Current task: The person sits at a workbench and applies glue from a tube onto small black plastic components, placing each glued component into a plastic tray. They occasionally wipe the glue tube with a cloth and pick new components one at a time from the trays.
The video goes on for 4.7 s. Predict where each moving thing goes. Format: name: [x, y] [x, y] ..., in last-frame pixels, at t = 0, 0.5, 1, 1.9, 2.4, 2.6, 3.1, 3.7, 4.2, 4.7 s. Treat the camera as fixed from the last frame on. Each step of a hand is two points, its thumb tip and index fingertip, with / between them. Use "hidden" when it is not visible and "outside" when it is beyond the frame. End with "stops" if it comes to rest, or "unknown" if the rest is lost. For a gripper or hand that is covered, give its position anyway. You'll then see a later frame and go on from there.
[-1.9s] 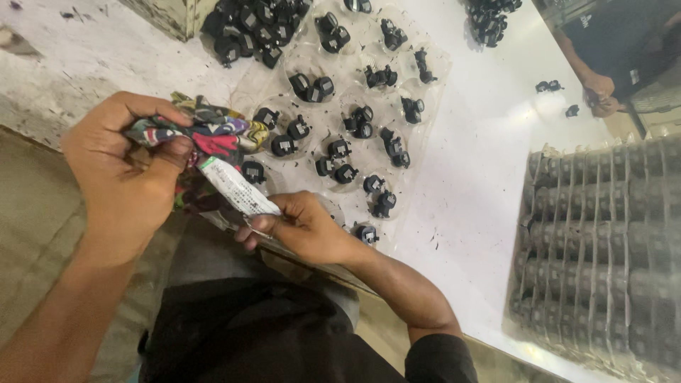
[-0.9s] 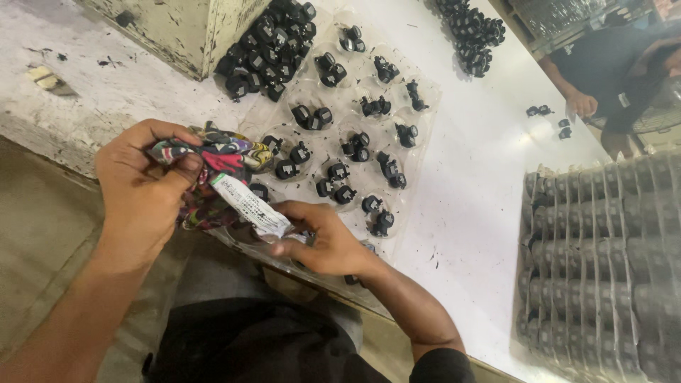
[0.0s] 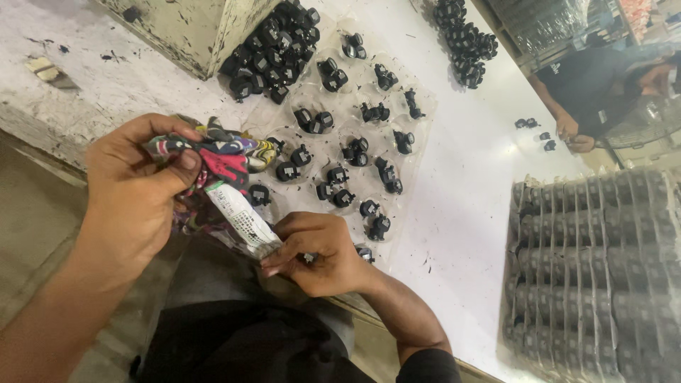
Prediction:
colorful patterned cloth: [213, 168] [222, 174] [230, 187] [231, 233] [204, 197] [185, 194] [237, 199] [249, 199] [159, 70] hidden
blue and white glue tube: [243, 219] [247, 224] [251, 249] [246, 291] [245, 244] [255, 236] [250, 246] [263, 227] [325, 219] [406, 279]
left hand: [199, 158]/[193, 140] [208, 176]/[212, 164] [215, 178]/[217, 164] [224, 211]/[233, 201] [162, 229]/[156, 215] [154, 228]/[150, 218] [192, 241]/[200, 222] [220, 209]/[221, 203] [176, 75]/[177, 57] [355, 234]/[343, 219]
right hand: [273, 265]/[268, 262] [260, 251]/[288, 238] [289, 274]/[304, 269] [252, 367]/[239, 338] [262, 266]/[265, 229] [269, 257]/[289, 225] [272, 245]/[257, 231] [285, 229]/[272, 220] [344, 231]/[336, 216] [418, 298]/[416, 277]

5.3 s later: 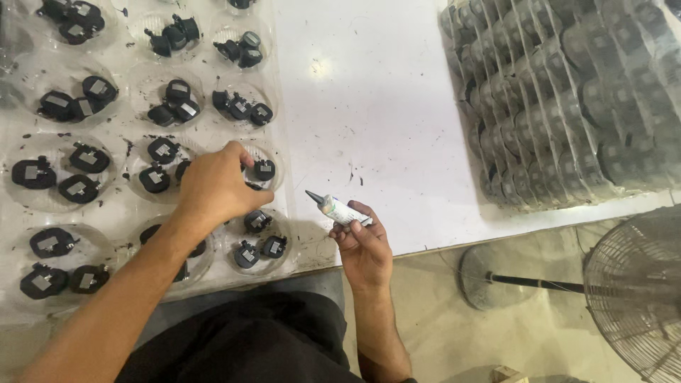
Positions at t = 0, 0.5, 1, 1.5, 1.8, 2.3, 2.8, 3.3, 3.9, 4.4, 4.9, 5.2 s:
blue and white glue tube: [340, 212] [339, 247] [331, 248] [321, 239] [317, 244] [317, 248] [316, 248] [325, 250] [323, 251] [397, 234] [397, 236] [395, 239]
small black plastic component: [255, 186] [235, 205] [225, 212] [219, 211] [220, 211] [216, 211] [225, 213] [246, 226] [240, 226] [248, 166] [252, 189] [251, 188]
left hand: [265, 196]/[244, 169] [248, 222]/[223, 189] [239, 225]/[231, 186] [241, 223]/[229, 184] [242, 225]/[228, 185] [244, 228]/[229, 186] [248, 228]/[243, 191] [253, 239]/[262, 212] [242, 236]/[263, 215] [250, 184]/[258, 152] [235, 189]/[260, 187] [232, 187]/[265, 190]
right hand: [357, 224]/[351, 204] [350, 259]/[372, 239] [341, 262]/[363, 248] [329, 249]/[350, 238] [327, 247]/[346, 246] [330, 252]/[345, 255] [326, 253]/[344, 252] [335, 256]/[355, 259] [332, 258]/[351, 261] [409, 254]/[427, 243] [408, 253]/[426, 246] [407, 253]/[422, 247]

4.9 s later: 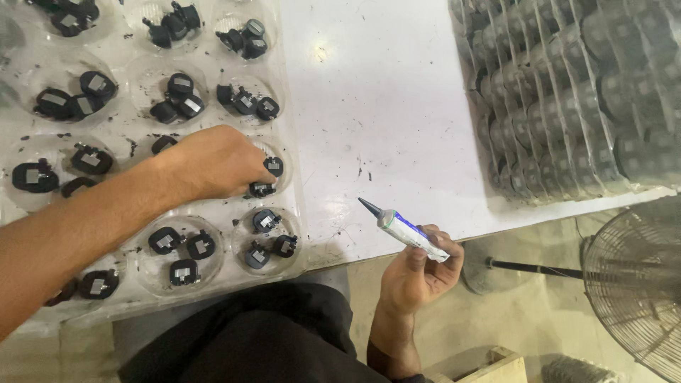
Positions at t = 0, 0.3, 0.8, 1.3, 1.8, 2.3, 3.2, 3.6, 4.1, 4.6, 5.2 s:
blue and white glue tube: [408, 233] [405, 236] [399, 242] [397, 240] [360, 248] [348, 262] [341, 263] [340, 265] [342, 265] [338, 265] [413, 234]
small black plastic component: [273, 166] [273, 166] [284, 161] [295, 156] [267, 212] [260, 230] [255, 228] [252, 226] [267, 244] [260, 243] [275, 154]
left hand: [241, 184]/[266, 182] [237, 183]/[271, 185] [278, 167]/[276, 159] [287, 161]/[293, 149] [280, 231]/[261, 181] [272, 235]/[266, 199] [270, 236]/[264, 196] [274, 236]/[265, 197] [276, 250]/[283, 217] [260, 247]/[277, 225] [285, 168]/[264, 152]
right hand: [419, 251]/[436, 243] [417, 251]/[432, 244] [412, 260]/[428, 251] [411, 257]/[426, 248] [369, 270]/[388, 256] [354, 274]/[377, 273] [339, 269]/[367, 277] [339, 273]/[366, 280] [346, 272]/[368, 280] [341, 273]/[363, 282] [420, 254]/[443, 250]

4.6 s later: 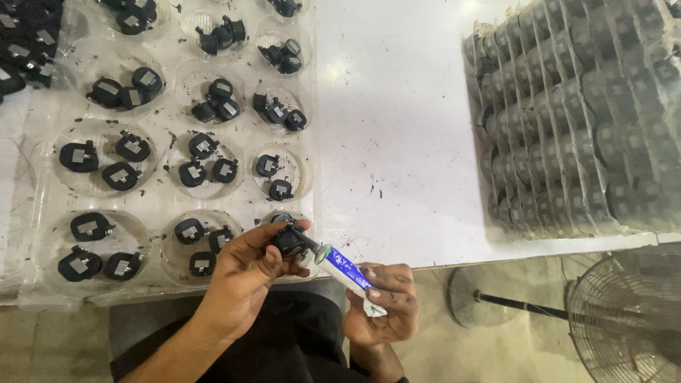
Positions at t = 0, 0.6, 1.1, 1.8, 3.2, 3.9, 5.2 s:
blue and white glue tube: [347, 273] [419, 252] [397, 239] [326, 212] [327, 244] [333, 240] [348, 236]
small black plastic component: [287, 240] [299, 163] stops
small black plastic component: [106, 91] [106, 91] [109, 98] [192, 156] [241, 202] [258, 212] [219, 169]
left hand: [274, 248]/[292, 230] [299, 178]/[281, 160] [126, 95]/[123, 63] [213, 174]/[191, 123] [254, 213]/[253, 172] [263, 223]/[263, 184] [227, 187]/[217, 154]
right hand: [348, 282]/[370, 292] [425, 271]/[446, 269] [409, 254]/[426, 247] [335, 225]/[358, 216] [331, 249]/[355, 262] [337, 248]/[364, 258] [357, 247]/[380, 253]

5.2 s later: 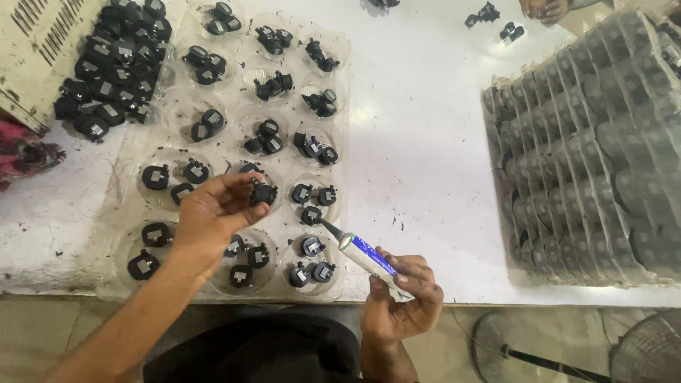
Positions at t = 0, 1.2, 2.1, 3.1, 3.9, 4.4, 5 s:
blue and white glue tube: [370, 262] [364, 263] [383, 255] [344, 273] stops
small black plastic component: [262, 194] [182, 96] [178, 104] stops
small black plastic component: [201, 132] [201, 132] [208, 150] [274, 225] [273, 225] [288, 241] [281, 243]
left hand: [264, 212]/[259, 182] [181, 117]/[175, 90] [205, 172]/[193, 145] [279, 241]/[276, 207] [283, 245]/[278, 208] [289, 258]/[294, 227] [273, 251]/[290, 233]
right hand: [378, 272]/[400, 279] [369, 275]/[390, 276] [395, 268]/[416, 262] [347, 279]/[373, 291] [347, 284]/[367, 297] [349, 282]/[375, 292] [345, 278]/[369, 293]

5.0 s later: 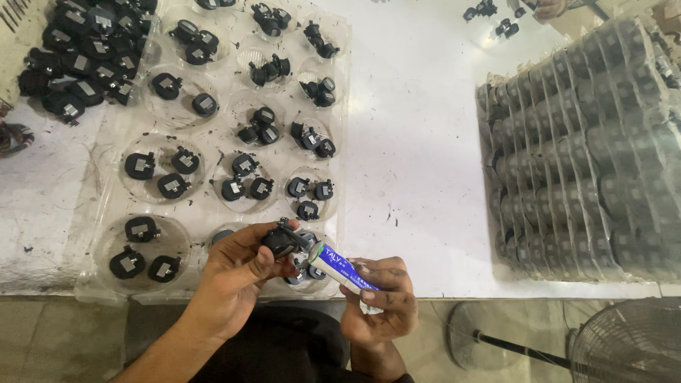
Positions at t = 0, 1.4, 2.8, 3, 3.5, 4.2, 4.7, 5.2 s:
blue and white glue tube: [340, 271] [375, 259] [345, 289] [345, 289] [349, 280] [344, 280] [376, 267] [379, 267]
small black plastic component: [280, 242] hidden [175, 117] stops
small black plastic component: [204, 104] [213, 92] [275, 242] [274, 240] [292, 248] [285, 251] [193, 78] [194, 106]
left hand: [268, 248]/[286, 229] [212, 98]/[221, 80] [277, 260]/[279, 213] [278, 259]/[279, 212] [288, 263]/[295, 230] [273, 260]/[292, 234] [199, 97]/[187, 68] [191, 65]/[195, 50]
right hand: [343, 276]/[368, 292] [383, 272]/[405, 273] [344, 295]/[371, 313] [343, 295]/[371, 313] [355, 291]/[377, 303] [349, 284]/[373, 300] [380, 276]/[405, 286] [383, 277]/[405, 284]

